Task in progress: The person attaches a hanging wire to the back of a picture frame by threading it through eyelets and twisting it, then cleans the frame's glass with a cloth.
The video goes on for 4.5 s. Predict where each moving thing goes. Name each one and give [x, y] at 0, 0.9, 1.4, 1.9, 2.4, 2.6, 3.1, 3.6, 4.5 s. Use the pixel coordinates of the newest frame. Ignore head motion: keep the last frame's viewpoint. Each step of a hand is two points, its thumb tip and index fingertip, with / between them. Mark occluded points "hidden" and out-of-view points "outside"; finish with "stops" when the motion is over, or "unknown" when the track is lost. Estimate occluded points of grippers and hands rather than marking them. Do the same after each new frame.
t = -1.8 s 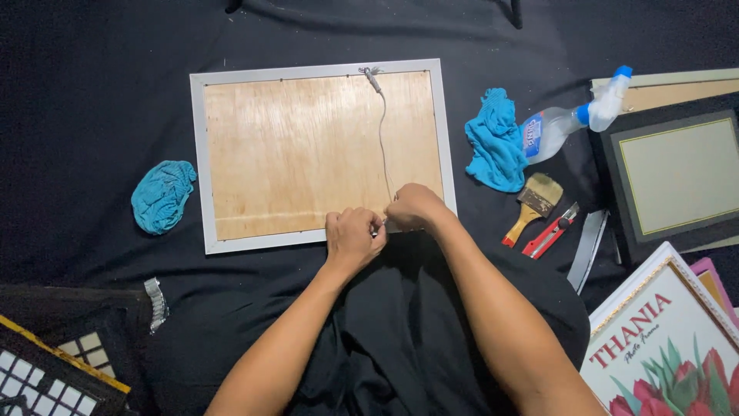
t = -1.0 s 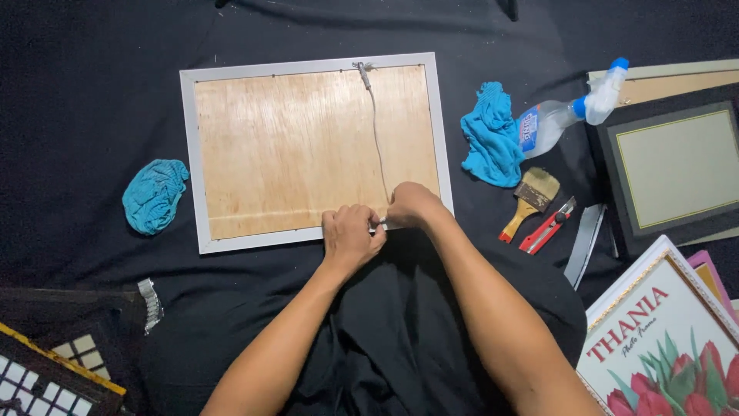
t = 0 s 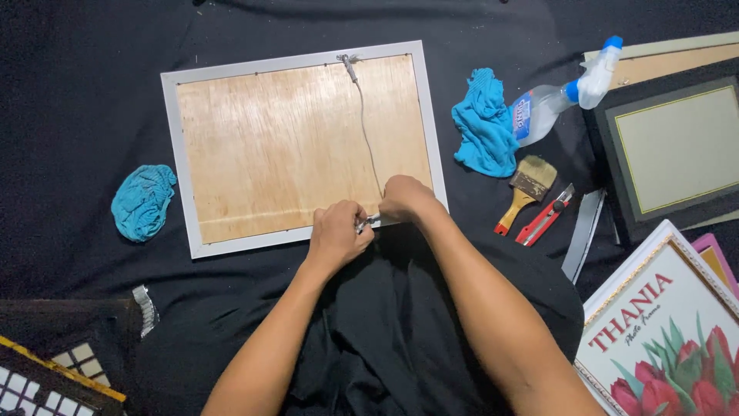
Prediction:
left hand: [369, 228]/[361, 220] [371, 221]/[366, 222] [368, 219]/[362, 219] [370, 222]/[363, 220] [367, 222]/[362, 221] [369, 223]/[363, 222] [370, 223]/[365, 222] [355, 216]/[351, 214] [365, 222]/[358, 221]

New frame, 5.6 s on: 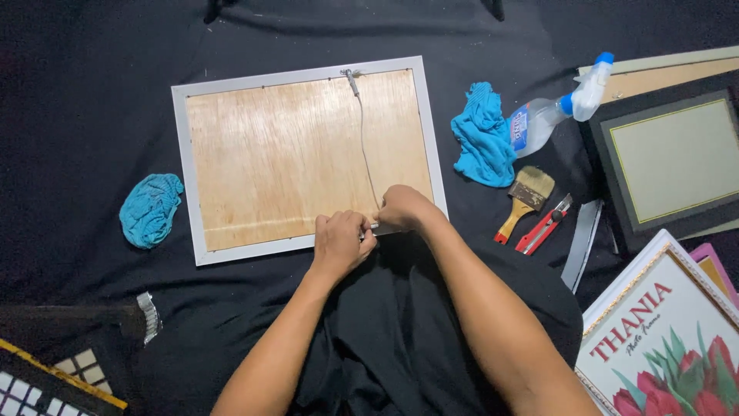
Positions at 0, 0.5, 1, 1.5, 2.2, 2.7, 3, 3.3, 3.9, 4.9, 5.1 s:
right hand: [381, 215]/[387, 215] [395, 206]/[403, 191] [392, 222]/[382, 224] [388, 218]/[382, 218] [386, 224]/[378, 220] [385, 227]/[377, 224] [387, 224]/[379, 225] [387, 223]/[379, 224] [382, 224]/[378, 226] stops

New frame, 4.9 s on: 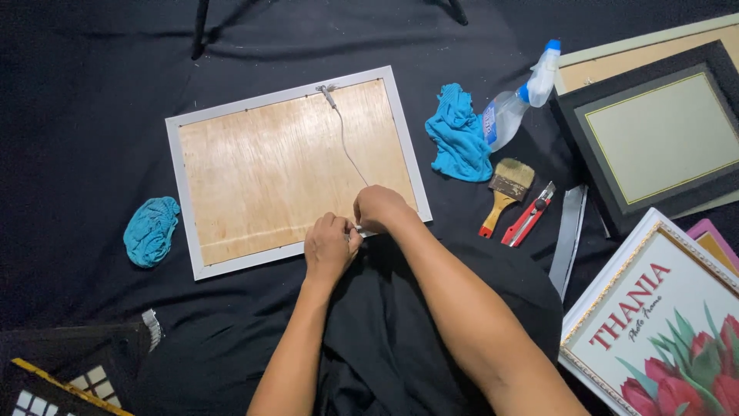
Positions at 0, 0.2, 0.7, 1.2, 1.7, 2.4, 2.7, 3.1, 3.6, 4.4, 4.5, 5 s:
left hand: [354, 232]/[347, 233] [353, 233]/[349, 233] [355, 229]/[348, 230] [339, 221]/[334, 224] [351, 227]/[347, 229] [353, 228]/[347, 228] [353, 228]/[346, 228] [352, 228]/[347, 226] [354, 227]/[350, 227] [336, 219]/[329, 214] [335, 219]/[329, 214] [341, 237]/[336, 228]

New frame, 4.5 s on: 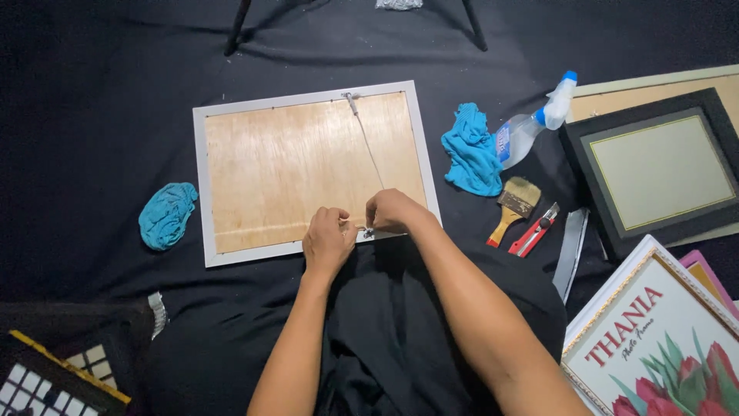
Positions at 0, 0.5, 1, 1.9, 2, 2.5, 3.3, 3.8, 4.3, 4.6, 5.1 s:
gray hanging wire: [373, 159] [370, 172] [376, 193] [376, 193] [368, 189] [363, 164] [360, 157] [362, 162] stops
left hand: [349, 227]/[343, 222] [354, 244]/[349, 236] [362, 296]/[354, 275] [365, 284]/[359, 253] [350, 257]/[349, 237] [353, 232]/[352, 228] [351, 230]/[340, 215] [354, 231]/[342, 214] [358, 234]/[345, 220] [359, 232]/[346, 221] [356, 239]/[352, 224]
right hand: [381, 222]/[370, 228] [384, 228]/[377, 225] [391, 250]/[382, 215] [396, 230]/[384, 218] [391, 234]/[380, 228] [376, 231]/[370, 228] [371, 228]/[374, 220] [378, 233]/[379, 229] [370, 232]/[377, 225] [369, 231]/[376, 226] [379, 224]/[380, 220]

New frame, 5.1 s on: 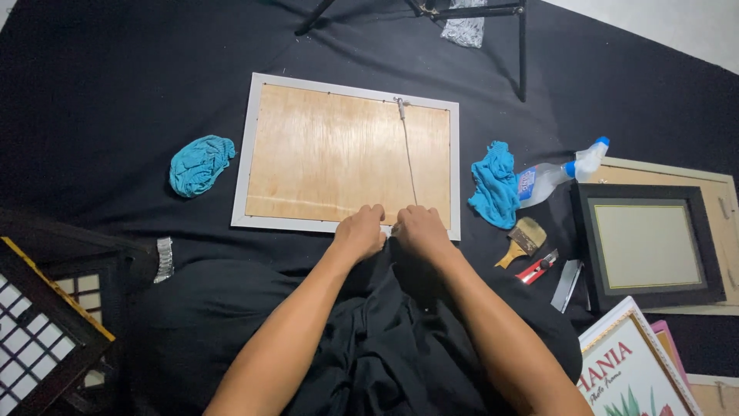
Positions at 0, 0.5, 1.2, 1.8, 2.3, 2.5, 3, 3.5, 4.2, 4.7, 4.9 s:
left hand: [382, 234]/[379, 220] [382, 235]/[380, 218] [386, 236]/[382, 226] [383, 238]/[380, 237] [385, 238]/[380, 235] [386, 241]/[380, 237] [377, 240]/[368, 235] [378, 237]/[374, 239] [383, 243]/[373, 240] [380, 236]/[374, 235] [377, 234]/[370, 233]
right hand: [403, 226]/[403, 223] [405, 233]/[401, 227] [400, 235]/[397, 229] [405, 239]/[396, 233] [405, 236]/[394, 232] [407, 235]/[395, 231] [397, 237]/[389, 235] stops

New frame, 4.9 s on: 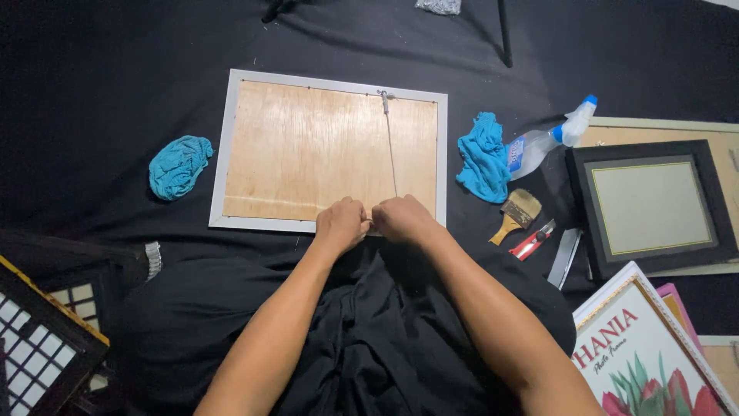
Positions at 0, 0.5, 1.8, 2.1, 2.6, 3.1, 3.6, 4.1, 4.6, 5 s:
left hand: [365, 223]/[359, 222] [360, 209]/[350, 205] [359, 213]/[352, 209] [360, 213]/[352, 209] [362, 216]/[354, 210] [368, 222]/[364, 218] stops
right hand: [381, 225]/[378, 225] [379, 226]/[379, 221] [378, 227]/[385, 217] [375, 227]/[386, 215] [387, 232]/[395, 230] [383, 218]/[382, 215] [389, 222]/[386, 221] [387, 226]/[389, 221] [380, 233]/[388, 228] [380, 223]/[386, 221]

